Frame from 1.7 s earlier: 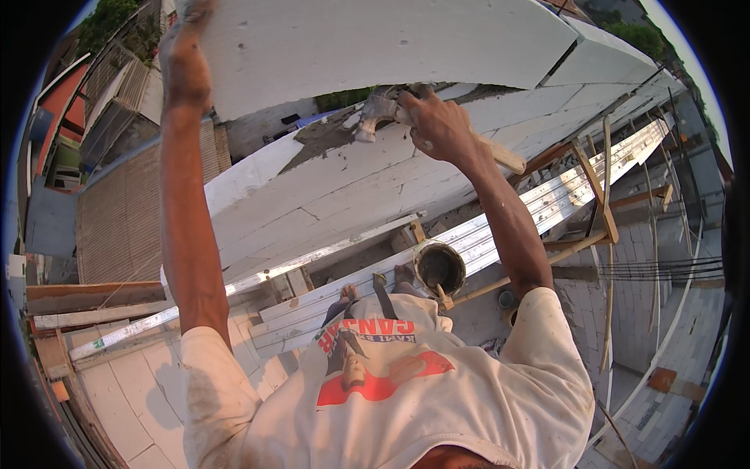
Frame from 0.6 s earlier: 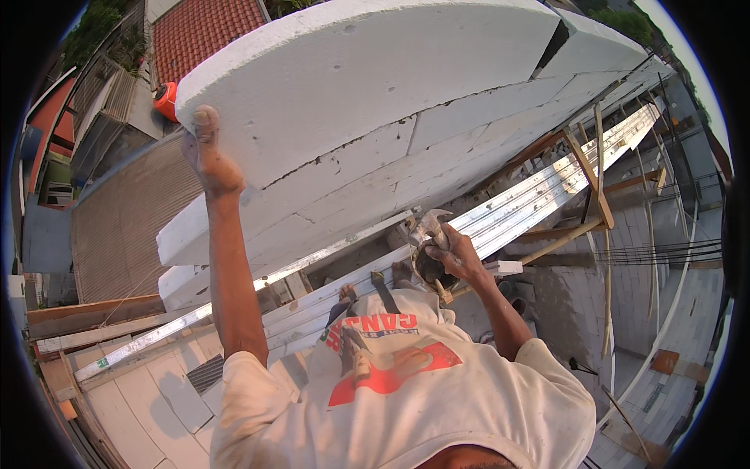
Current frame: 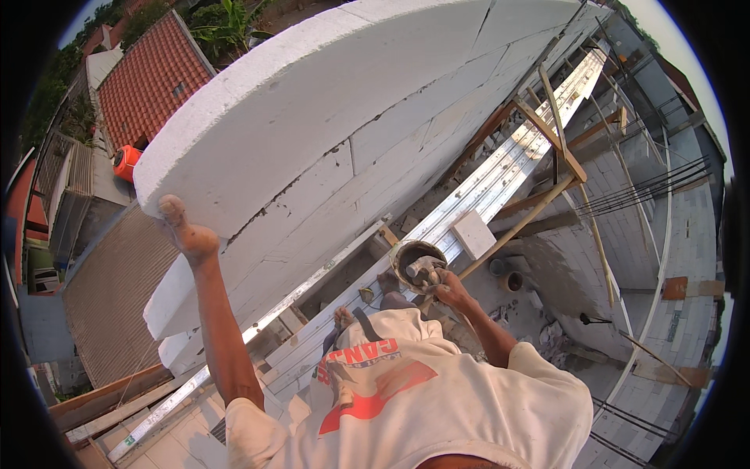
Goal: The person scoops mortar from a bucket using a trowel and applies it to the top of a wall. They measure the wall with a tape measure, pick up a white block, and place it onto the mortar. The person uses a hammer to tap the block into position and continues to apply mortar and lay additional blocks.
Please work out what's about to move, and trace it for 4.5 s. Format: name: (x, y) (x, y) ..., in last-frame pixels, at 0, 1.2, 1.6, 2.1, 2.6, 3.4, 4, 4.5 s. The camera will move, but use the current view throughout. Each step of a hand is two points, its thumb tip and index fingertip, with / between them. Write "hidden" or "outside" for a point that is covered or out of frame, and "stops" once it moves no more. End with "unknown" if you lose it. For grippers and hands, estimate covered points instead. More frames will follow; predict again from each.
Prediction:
large white block: (293, 100) (305, 92) (311, 101) (322, 94) (323, 94) (309, 98) (257, 128) (243, 133)
claw hammer with wooden handle: (429, 276) (430, 132) (460, 161) (506, 126) outside outside (120, 214) (107, 287)
left hand: (171, 204)/(171, 181) (175, 187)/(175, 167) (231, 198)/(193, 170) (235, 206)/(197, 168) (221, 203)/(190, 175) (222, 205)/(193, 175) (294, 96)/(256, 60) (279, 92)/(242, 68)
right hand: (427, 288)/(428, 280) (430, 119)/(431, 129) (454, 151)/(452, 154) (497, 145)/(502, 117) (512, 16)/outside outside (138, 78)/(121, 61) (99, 248)/(115, 263)

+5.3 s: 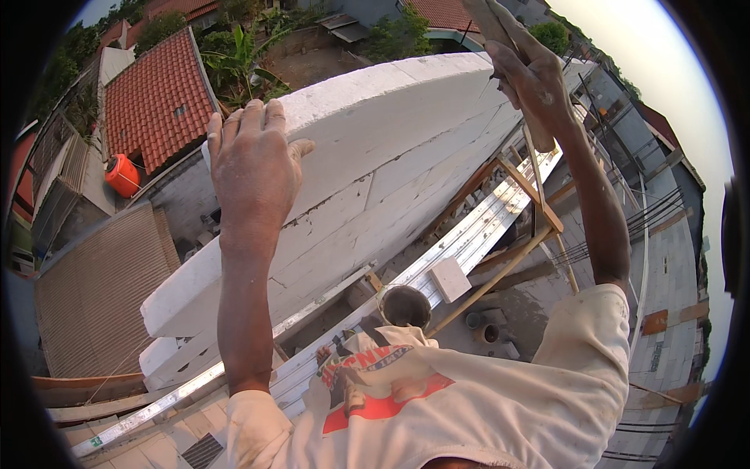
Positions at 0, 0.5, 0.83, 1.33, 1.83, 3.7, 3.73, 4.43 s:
claw hammer with wooden handle: (504, 47) (463, 61) (460, 55) hidden hidden hidden hidden hidden
yellow tape measure: hidden hidden (353, 334) (353, 334) (353, 334) (322, 371) (323, 371) (322, 337)
left hand: (298, 144)/(272, 102) (304, 146)/(279, 104) (327, 228)/(319, 194) (342, 366)/(328, 364) (330, 387)/(331, 393) (312, 366)/(311, 365) (312, 367)/(310, 365) (284, 354)/(269, 354)
right hand: (487, 55)/(486, 25) (483, 79)/(477, 52) (485, 66)/(462, 45) unknown

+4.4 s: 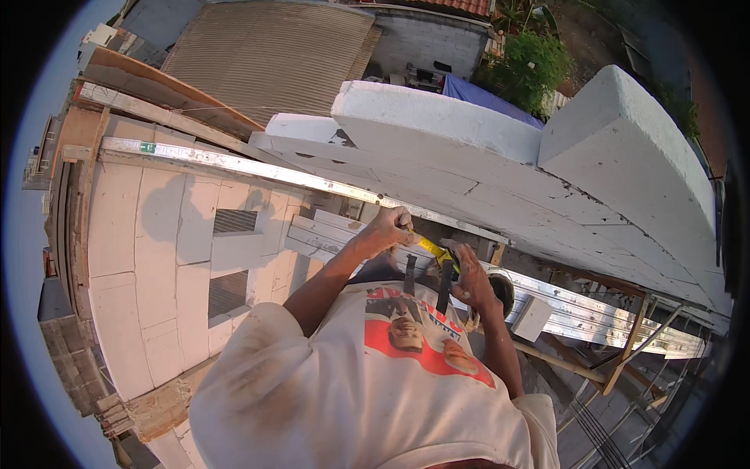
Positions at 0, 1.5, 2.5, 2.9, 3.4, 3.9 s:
yellow tape measure: (449, 258) (408, 180) (406, 177) (436, 183) stops
left hand: (413, 239)/(400, 225) (268, 127)/(276, 128) stops
right hand: (448, 284)/(454, 246) (400, 191)/(387, 157) (399, 190)/(387, 157) (430, 197)/(420, 162) stops

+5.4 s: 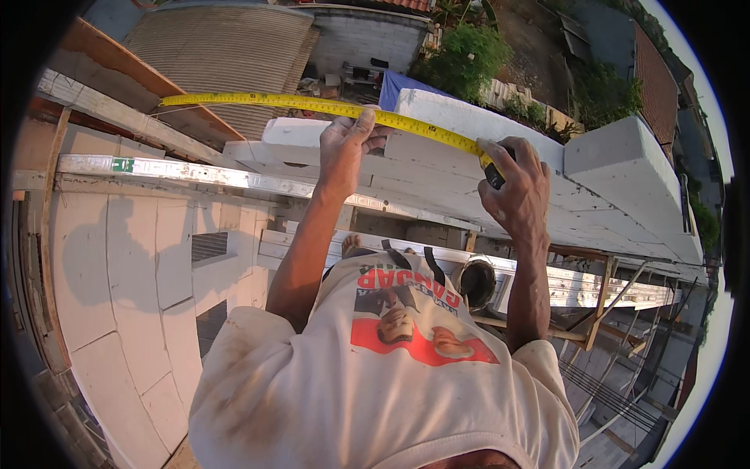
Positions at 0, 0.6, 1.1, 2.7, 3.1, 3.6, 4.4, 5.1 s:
yellow tape measure: (495, 168) (487, 163) (486, 162) (551, 239) (499, 276) (478, 284) (437, 292) (401, 265)
left hand: (367, 111)/(374, 112) (379, 116)/(378, 109) (377, 115)/(378, 109) (317, 133)/(326, 122) (368, 200)/(376, 196) (407, 226)/(407, 224) (421, 265)/(414, 263) (362, 280)/(361, 255)
right hand: (492, 183)/(487, 143) (485, 176)/(478, 138) (483, 178)/(478, 136) (549, 233)/(554, 215) (485, 284)/(486, 263) (464, 292)/(470, 272) (424, 303)/(439, 284) (397, 263)/(400, 266)

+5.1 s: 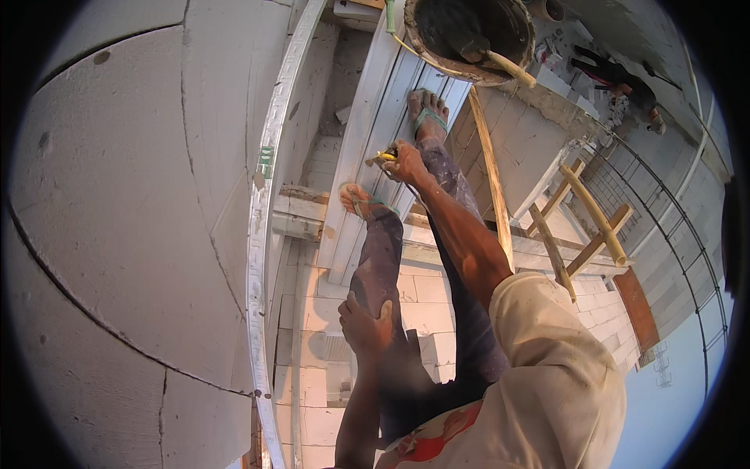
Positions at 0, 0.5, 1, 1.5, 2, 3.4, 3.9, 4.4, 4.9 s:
yellow tape measure: (389, 158) (377, 143) stops
small white block pieces: outside outside outside outside outside (426, 103) (433, 102) stops
trowel with wooden handle: (487, 54) (487, 54) (487, 54) (487, 54) (487, 54) (487, 54) (483, 55) (484, 36) (492, 63)
black mortar bucket: (469, 33) (469, 33) (469, 33) (469, 33) (469, 33) (469, 33) (469, 33) (503, 39) (508, 47)
left hand: (388, 305)/(351, 294) (395, 269)/(372, 255) (400, 246)/(391, 245) (402, 234)/(394, 239) (386, 237)/(371, 227) (372, 87)/(374, 80) (407, 47)/(405, 41) (464, 13)/(465, 7) (483, 11)/(483, 2)
right hand: (382, 165)/(391, 153) (415, 128)/(414, 116) outside outside outside (477, 94)/(463, 106) (495, 60)/(499, 55) (496, 60)/(499, 58) (503, 79)/(503, 68)

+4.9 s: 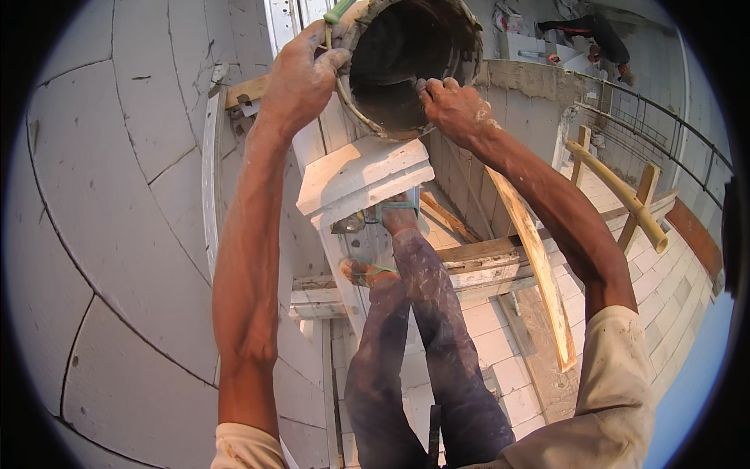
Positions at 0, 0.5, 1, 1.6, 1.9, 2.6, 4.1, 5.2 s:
small white block pieces: (364, 178) (364, 178) (364, 178) (372, 182) (388, 180) (386, 183) (361, 181) (356, 185)
trowel with wooden handle: (416, 87) (402, 109) (409, 114) (408, 215) (423, 230) (443, 159) (413, 64) (374, 81)
black mortar bucket: (410, 64) (412, 65) (349, 57) (349, 61) (349, 61) (349, 61) (349, 61) (355, 51)
left hand: (342, 49)/(340, 33) (347, 52)/(342, 42) (258, 70)/(264, 63) (317, 180)/(333, 181) (342, 193)/(360, 192) (338, 198)/(363, 195) (307, 182)/(322, 187) (298, 93)/(288, 79)
right hand: (437, 100)/(432, 85) (417, 132)/(414, 119) (423, 156)/(433, 151) (446, 262)/(442, 239) (465, 245)/(454, 219) (447, 206)/(449, 185) (452, 107)/(448, 88) (421, 101)/(421, 91)

